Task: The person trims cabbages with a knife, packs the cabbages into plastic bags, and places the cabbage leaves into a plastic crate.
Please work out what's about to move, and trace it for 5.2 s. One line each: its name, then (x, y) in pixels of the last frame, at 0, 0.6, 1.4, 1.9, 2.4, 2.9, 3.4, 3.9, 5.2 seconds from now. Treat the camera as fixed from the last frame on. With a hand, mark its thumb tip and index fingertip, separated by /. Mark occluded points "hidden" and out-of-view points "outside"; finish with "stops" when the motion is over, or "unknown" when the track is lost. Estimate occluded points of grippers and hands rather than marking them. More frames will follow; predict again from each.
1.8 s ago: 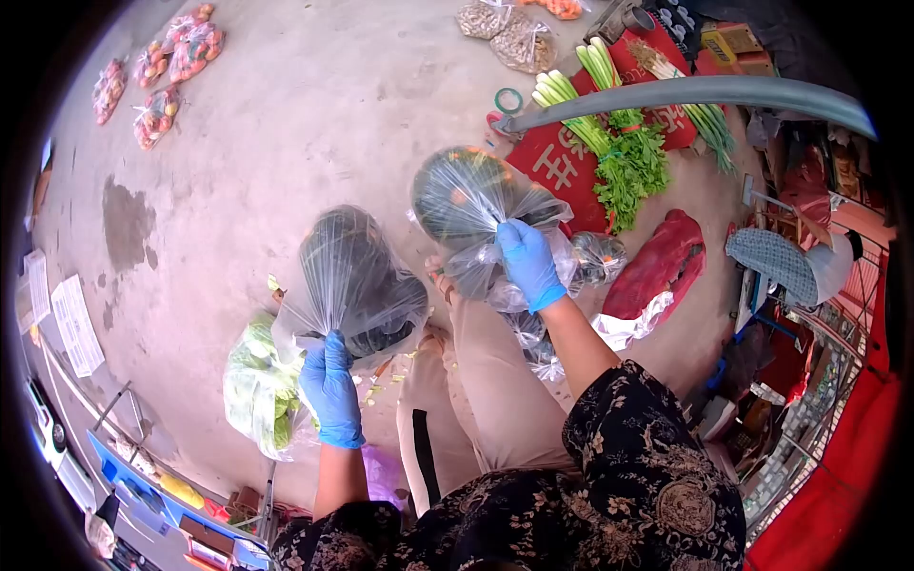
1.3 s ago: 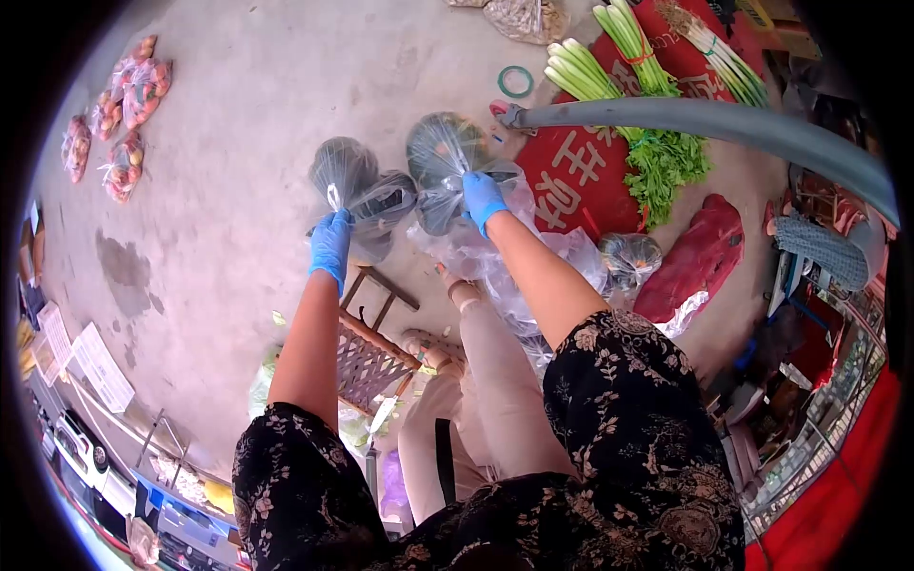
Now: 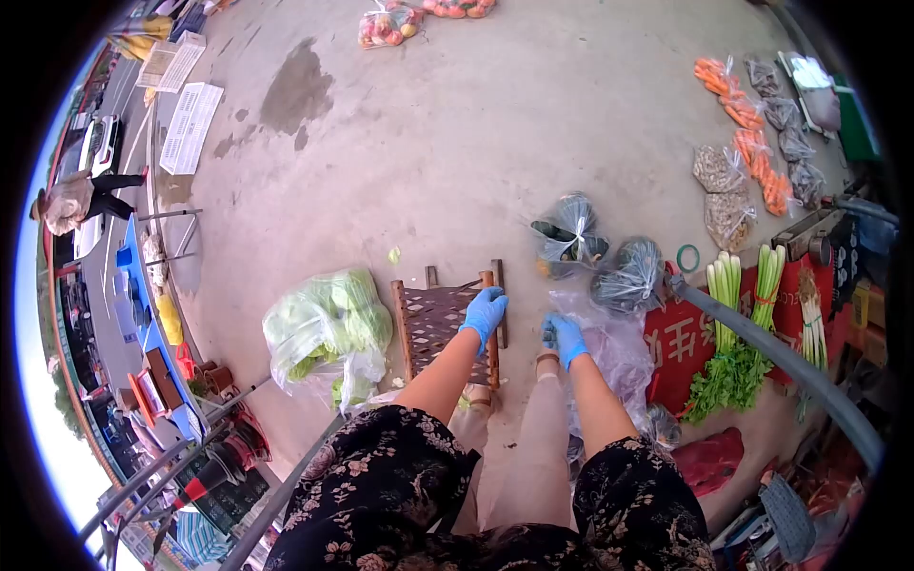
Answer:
wooden folding stool with woven seat: (447, 328) (404, 356) (429, 346) (452, 430) (444, 409) stops
left hand: (503, 298)/(500, 290) (401, 401)/(406, 397) (398, 469)/(401, 463) (437, 440)/(433, 430) (403, 437)/(407, 428) (352, 440)/(364, 435) (331, 451)/(340, 439) (343, 447)/(348, 438) (372, 498)/(368, 494)
right hand: (551, 314)/(547, 318) (406, 345)/(403, 326) (407, 342)/(401, 335) (435, 431)/(434, 423) (400, 431)/(409, 432) (351, 428)/(365, 436) (334, 437)/(342, 443) (348, 440)/(357, 446) (362, 490)/(370, 494)

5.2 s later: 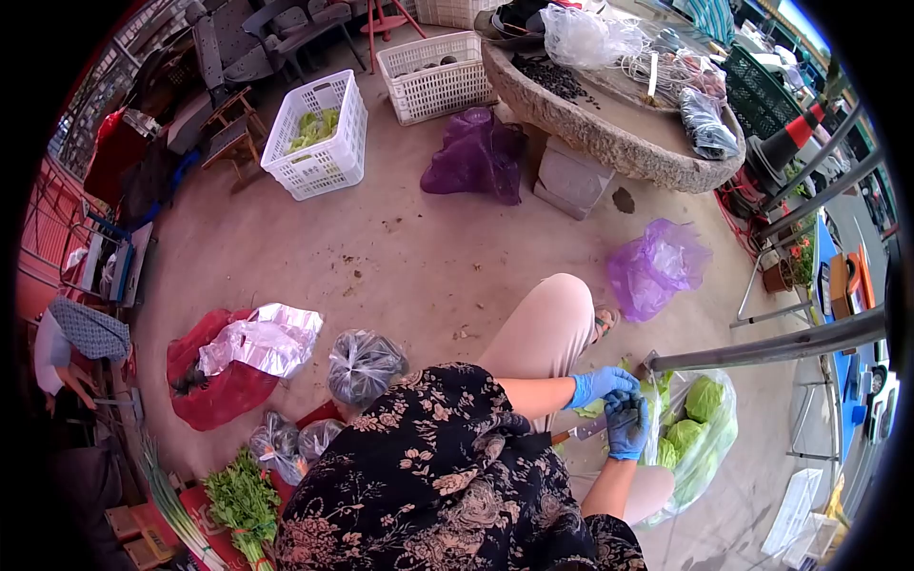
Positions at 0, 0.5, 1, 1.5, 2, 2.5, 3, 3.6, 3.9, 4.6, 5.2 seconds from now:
large knife with wooden handle: (583, 430) (583, 430) (583, 430) (583, 430) (583, 430) (576, 433) (623, 442) (709, 513) (722, 525) (708, 487) (679, 421)
large clear plastic bag of cabbages: (691, 435) (691, 435) (691, 435) (691, 435) (682, 464) (678, 465) (687, 479) (699, 504) (684, 470) (680, 460) (680, 460)
green cabbage with loose outer leaves: (651, 405) (651, 405) (651, 405) (651, 405) (651, 405) (651, 405) (651, 405) (651, 405) (651, 405) (628, 406) (653, 413)
left hand: (631, 386)/(637, 387) (622, 365)/(628, 370) (652, 454)/(654, 460) (624, 504)/(624, 507) (626, 443)/(624, 431) (582, 428)/(583, 425) (628, 433)/(628, 432) (680, 498)/(689, 485) (627, 464)/(643, 455) (635, 382)/(626, 386) (651, 395)/(651, 406)
right hand: (646, 401)/(633, 390) (640, 383)/(623, 367) (658, 472)/(652, 459) (627, 515)/(624, 509) (638, 476)/(659, 471) (631, 488)/(645, 486) (629, 505)/(642, 506) (671, 544)/(671, 543) (694, 539)/(686, 539) (677, 503)/(674, 503) (652, 434)/(652, 433)

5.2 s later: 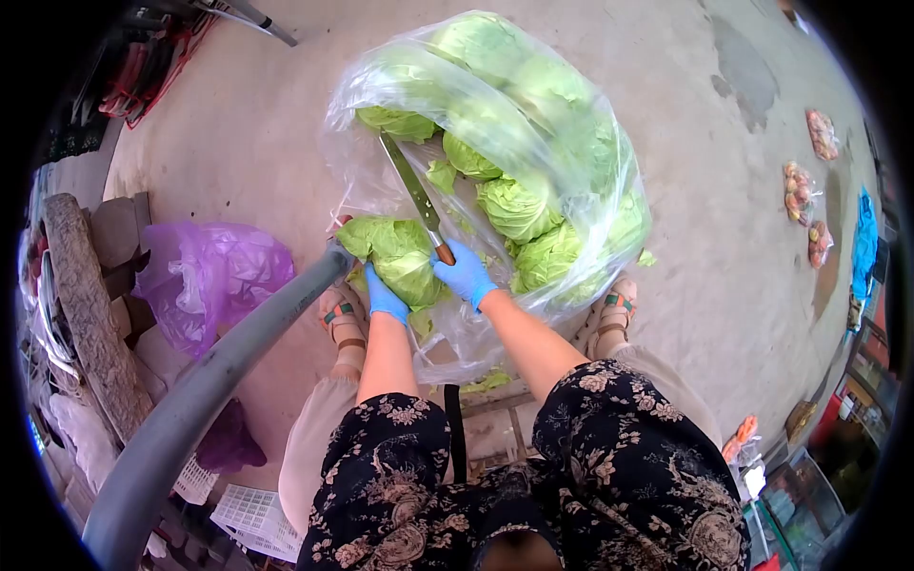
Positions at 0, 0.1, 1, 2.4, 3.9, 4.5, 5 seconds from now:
large knife with wooden handle: (416, 194) (433, 183) (663, 561) (535, 227) (571, 194) (407, 380) (708, 451)
large clear plastic bag of cabbages: (488, 178) (488, 178) (488, 178) (503, 188) (498, 158) stops
green cabbage with loose outer leaves: (400, 260) (399, 264) outside (430, 382) (454, 388) stops
large round pale green cabbage: (551, 261) (551, 261) (551, 261) (551, 261) (547, 261) (477, 292) (531, 491)
left hand: (374, 252)/(398, 239) (371, 255)/(396, 236) (447, 525)/(479, 495) (402, 327)/(425, 305) (508, 249)/(527, 246) (424, 278)/(461, 250) (442, 478)/(435, 417)
right hand: (435, 266)/(436, 254) (442, 266)/(444, 256) (594, 532)/(597, 527) (534, 292)/(545, 291) (570, 251)/(581, 251) (479, 455)/(475, 418) (621, 451)/(616, 432)

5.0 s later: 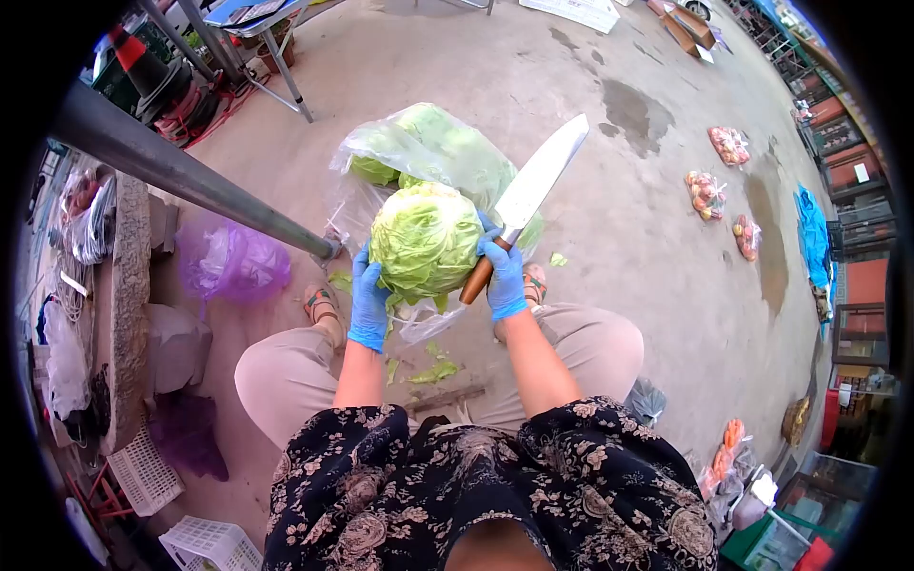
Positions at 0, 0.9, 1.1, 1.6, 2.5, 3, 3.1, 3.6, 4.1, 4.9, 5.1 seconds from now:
large knife with wooden handle: (528, 197) (402, 264) (352, 342) (362, 351) (541, 150) (553, 184) (553, 180) (560, 201) (560, 214) (547, 193) (548, 184)
large round pale green cabbage: (426, 240) (353, 337) (359, 366) (378, 383) (528, 172) (533, 186) (541, 178) (562, 174) stops
left hand: (376, 259)/(377, 237) (325, 306)/(352, 276) (338, 321)/(366, 292) (357, 332)/(387, 307) (474, 163)/(489, 167) (498, 171)/(497, 175) (516, 162)/(505, 158) (541, 205)/(542, 170) stops
right hand: (490, 242)/(485, 234) (462, 327)/(467, 313) (437, 376)/(454, 362) (436, 391)/(453, 375) (554, 194)/(558, 196) (549, 214)/(550, 216) (550, 211)/(552, 214) (563, 230)/(562, 239) (573, 240)/(575, 255) (555, 221)/(554, 234) (556, 213)/(554, 225)

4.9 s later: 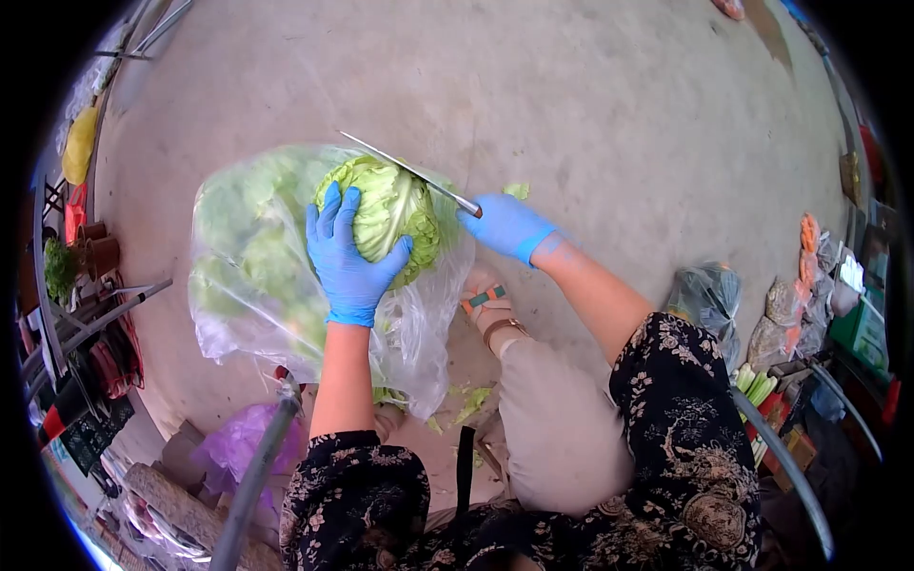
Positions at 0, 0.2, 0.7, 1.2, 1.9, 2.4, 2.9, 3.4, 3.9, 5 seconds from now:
large knife with wooden handle: (411, 173) (399, 162) (396, 159) (403, 163) (394, 158) (396, 163) (432, 140) (326, 201) outside (180, 509)
large round pale green cabbage: (376, 218) (378, 219) (377, 222) (381, 220) (389, 220) (385, 225) (372, 251) (316, 350) outside (246, 529)
left hand: (399, 236)/(356, 189) (396, 235)/(355, 190) (403, 230)/(356, 187) (401, 229)/(357, 187) (401, 228)/(360, 188) (400, 243)/(360, 203) (400, 298)/(308, 267) (269, 382)/(292, 327) outside/(245, 542) (240, 551)/(221, 516)
right hand: (459, 214)/(474, 224) (449, 204)/(463, 213) (448, 199)/(459, 205) (460, 203)/(466, 209) (452, 199)/(456, 202) (450, 200)/(455, 202) (424, 191)/(429, 203) (345, 307)/(348, 304) outside (244, 525)/(227, 507)

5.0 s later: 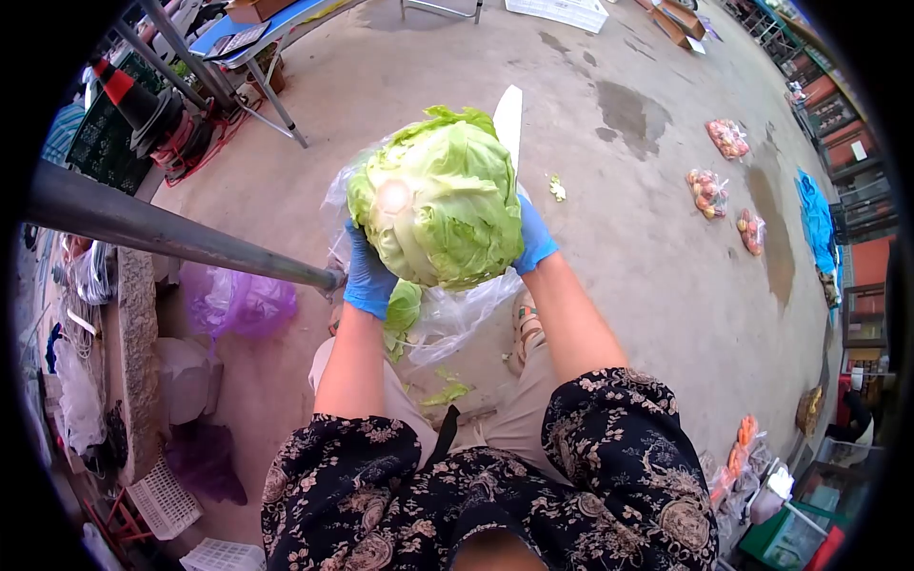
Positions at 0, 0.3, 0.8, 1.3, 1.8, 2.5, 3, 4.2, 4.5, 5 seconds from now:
large knife with wooden handle: (507, 143) (507, 141) (498, 176) (537, 231) (501, 276) (464, 208) (487, 249) (502, 256) (520, 246) (445, 264)
large round pale green cabbage: (436, 200) (422, 200) (396, 193) (369, 201) (384, 283) (391, 303) (405, 335) (339, 269) (289, 246) (394, 310)
large green outer cabbage leaf: hidden hidden (447, 239) (545, 325) (420, 377) stops
left hand: (357, 219)/(389, 192) (372, 223)/(399, 203) (320, 223)/(358, 184) (301, 238)/(343, 194) (299, 315)/(332, 248) (303, 297)/(346, 277) (312, 330)/(331, 276) (285, 297)/(323, 260) (250, 296)/(273, 250) (344, 324)/(366, 303)
right hand: (494, 181)/(469, 177) (494, 181)/(488, 182) (486, 215)/(471, 207) (534, 327)/(525, 310) (485, 291)/(459, 277) (458, 282)/(434, 270) (465, 292)/(440, 282) (485, 309)/(483, 308) (493, 284)/(476, 267) (432, 284)/(434, 286)

